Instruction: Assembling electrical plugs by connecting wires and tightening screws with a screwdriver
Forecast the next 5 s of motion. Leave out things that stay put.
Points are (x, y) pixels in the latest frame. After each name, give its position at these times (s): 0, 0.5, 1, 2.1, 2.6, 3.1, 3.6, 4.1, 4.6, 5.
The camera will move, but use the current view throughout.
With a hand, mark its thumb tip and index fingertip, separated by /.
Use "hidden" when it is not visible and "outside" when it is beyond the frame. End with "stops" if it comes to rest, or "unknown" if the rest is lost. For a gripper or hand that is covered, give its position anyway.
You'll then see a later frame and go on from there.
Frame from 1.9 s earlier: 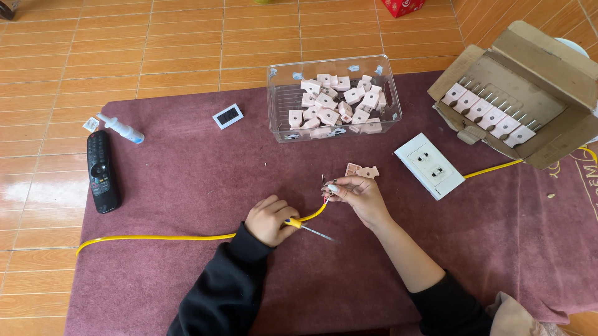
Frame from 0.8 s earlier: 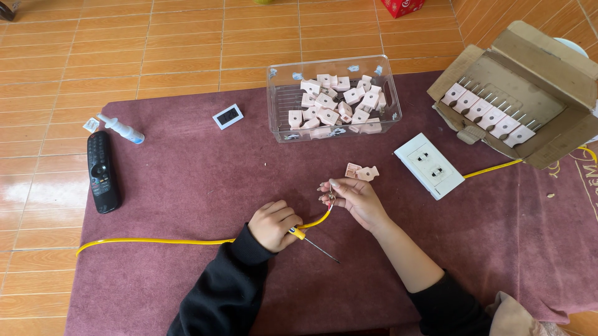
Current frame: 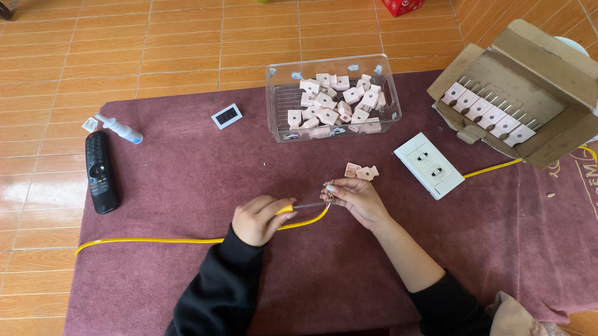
yellow-handled screwdriver: (291, 208) (286, 204) (286, 204) (284, 206) (283, 203) (294, 217) (265, 196) (298, 228) (294, 223) (293, 222)
yellow cable: (206, 241) (206, 241) (206, 240) (207, 239) (206, 239) (204, 236) (193, 228) stops
pink plug shell half: (367, 174) (367, 174) (367, 174) (367, 174) (367, 174) (367, 174) (367, 174) (367, 174) (356, 176) (347, 179)
metal plug pin: (329, 196) (329, 194) (329, 194) (327, 194) (327, 194) (328, 184) (331, 183) (320, 201) (307, 221) (306, 220)
left hand: (292, 214)/(293, 204) (286, 207)/(287, 200) (286, 207)/(288, 200) (277, 196)/(285, 201) (279, 198)/(279, 200) (296, 216)/(288, 212) (263, 196)/(262, 189) (298, 219)/(312, 217) (300, 217)/(301, 218) (300, 217)/(300, 216)
right hand: (332, 190)/(327, 183) (333, 189)/(330, 184) (332, 188)/(331, 184) (330, 194)/(329, 189) (331, 189)/(330, 184) (334, 183)/(333, 180) (338, 178)/(335, 177) (316, 227)/(310, 207) (340, 185)/(347, 165) (346, 185)/(353, 165)

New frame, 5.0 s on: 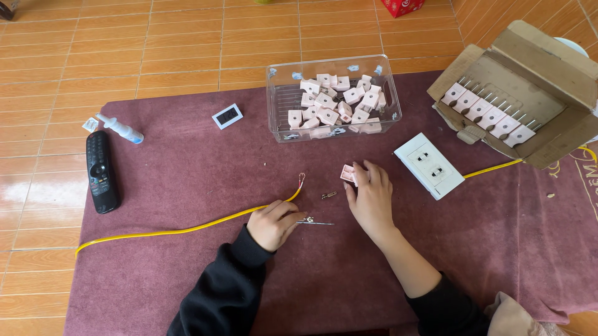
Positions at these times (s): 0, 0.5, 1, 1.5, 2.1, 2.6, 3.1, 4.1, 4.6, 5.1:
yellow-handled screwdriver: (294, 221) (292, 220) (279, 216) (287, 222) stops
pink plug shell half: (349, 178) (337, 181) (320, 209) (317, 220) (312, 225) stops
right hand: (346, 185)/(354, 165) (327, 192)/(331, 175) (314, 214)/(307, 213) (306, 228)/(318, 236) (308, 224)/(322, 238) stops

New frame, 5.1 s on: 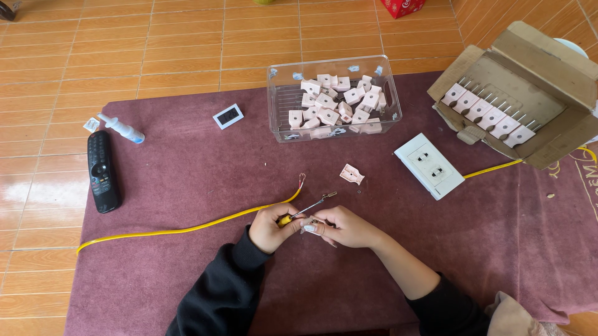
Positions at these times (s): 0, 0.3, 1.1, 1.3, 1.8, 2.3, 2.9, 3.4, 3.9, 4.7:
yellow-handled screwdriver: (290, 218) (290, 217) (288, 215) (288, 214) (286, 212) (287, 214) (290, 216) (292, 217) (292, 217) (296, 201)
pink plug shell half: (315, 226) (314, 224) (315, 225) (316, 224) (317, 217) (317, 219) (314, 226) (314, 231) (313, 231) (339, 185)
metal plug pin: (309, 221) (309, 220) (310, 220) (310, 219) (309, 216) (310, 217) (310, 221) (310, 225) (310, 225) (337, 174)
left hand: (304, 223)/(302, 221) (305, 223)/(304, 221) (307, 221)/(306, 218) (306, 220)/(306, 218) (302, 216)/(302, 215) (303, 217)/(302, 217) (304, 222)/(303, 219) (307, 226)/(305, 220) (306, 224)/(305, 218) (294, 207)/(298, 197)
right hand: (311, 228)/(326, 239) (311, 227)/(327, 239) (311, 225)/(324, 239) (310, 225)/(320, 237) (310, 225)/(318, 232) (310, 224)/(314, 232) (312, 229)/(322, 239) (313, 236)/(321, 244) (314, 235)/(321, 244) (334, 188)/(336, 196)

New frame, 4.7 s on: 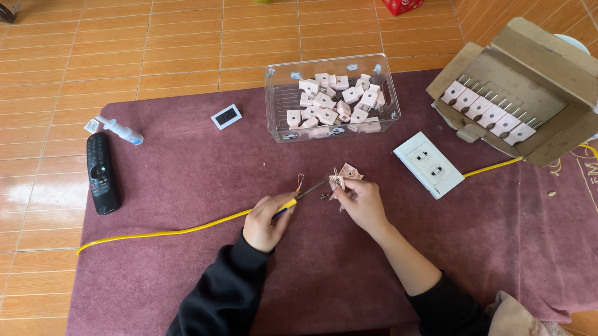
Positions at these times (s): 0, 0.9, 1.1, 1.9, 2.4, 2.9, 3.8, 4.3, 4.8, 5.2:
yellow-handled screwdriver: (294, 201) (300, 210) (294, 206) (297, 204) (295, 203) (296, 204) (291, 202) (279, 207) (287, 219) (293, 217)
pink plug shell half: (337, 184) (337, 186) (335, 187) (336, 187) (334, 188) (335, 188) (327, 194) (325, 204) (326, 212) (328, 212)
metal plug pin: (335, 174) (333, 176) (330, 179) (331, 178) (330, 179) (330, 179) (327, 182) (325, 189) (324, 196) (325, 197)
metal plug pin: (326, 196) (326, 196) (326, 196) (326, 196) (326, 196) (326, 196) hidden hidden (305, 210) (303, 216)
left hand: (292, 207)/(296, 196) (297, 217)/(300, 207) (285, 206)/(289, 202) (294, 209)/(297, 194) (301, 213)/(294, 189) (298, 211)/(300, 198) (293, 205)/(289, 192) (286, 205)/(292, 196) (304, 217)/(309, 206) (306, 223)/(309, 214)
right hand: (332, 187)/(334, 196) (333, 189)/(337, 203) (331, 191)/(337, 199) (331, 190)/(341, 201) (330, 191)/(338, 201) (329, 190)/(338, 201) (325, 194)/(321, 192) (322, 201)/(312, 205) (326, 206)/(315, 217) (329, 208)/(319, 219)

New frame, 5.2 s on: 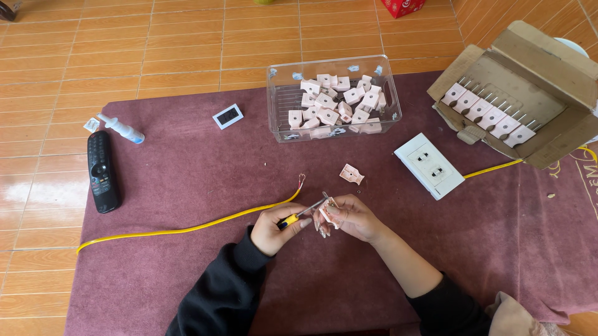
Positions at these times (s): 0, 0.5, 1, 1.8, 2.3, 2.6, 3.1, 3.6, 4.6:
pink plug shell half: (330, 212) (330, 210) (334, 207) (321, 218) (320, 219) (320, 223) stops
metal plug pin: (327, 197) (327, 194) (332, 190) (311, 207) (310, 209) (311, 211) stops
left hand: (307, 223)/(310, 213) (304, 225)/(302, 220) stops
right hand: (331, 207)/(320, 219) (331, 204)/(321, 216) (334, 201)/(322, 211) (315, 212)/(323, 229) (312, 221)/(316, 230) (312, 223)/(312, 232) (311, 227)/(314, 235) (314, 212)/(317, 231) (312, 224)/(315, 234)

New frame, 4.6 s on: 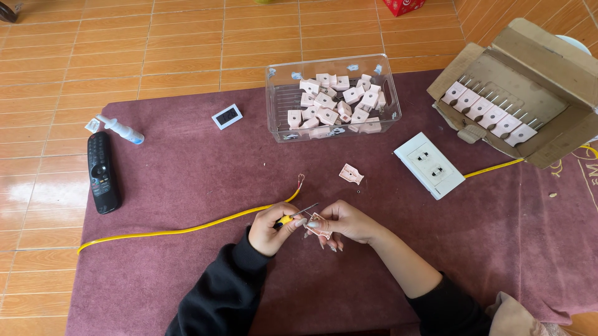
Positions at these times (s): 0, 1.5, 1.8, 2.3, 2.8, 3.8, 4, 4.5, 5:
yellow-handled screwdriver: (290, 217) (291, 200) (297, 206) (300, 210) (297, 206) (299, 207) (298, 206) (301, 200) (300, 204)
pink plug shell half: (319, 226) (338, 186) stops
metal plug pin: (310, 215) (331, 178) (333, 177) stops
metal plug pin: (306, 225) (328, 189) (332, 185) stops
left hand: (301, 220)/(301, 221) (289, 206)/(288, 200) (296, 215)/(296, 206) (296, 215)/(298, 207) (291, 208)/(297, 207) (292, 210)/(297, 210) (291, 208)/(296, 207) (302, 211)/(303, 197) (291, 208)/(294, 189)
right hand: (312, 224)/(315, 234) (332, 191)/(333, 181) (335, 187)/(337, 178) (334, 189)/(335, 180) (334, 188)/(335, 181) (333, 187)/(336, 181) (332, 187)/(337, 185) (332, 186)/(337, 186) (332, 184)/(339, 191)

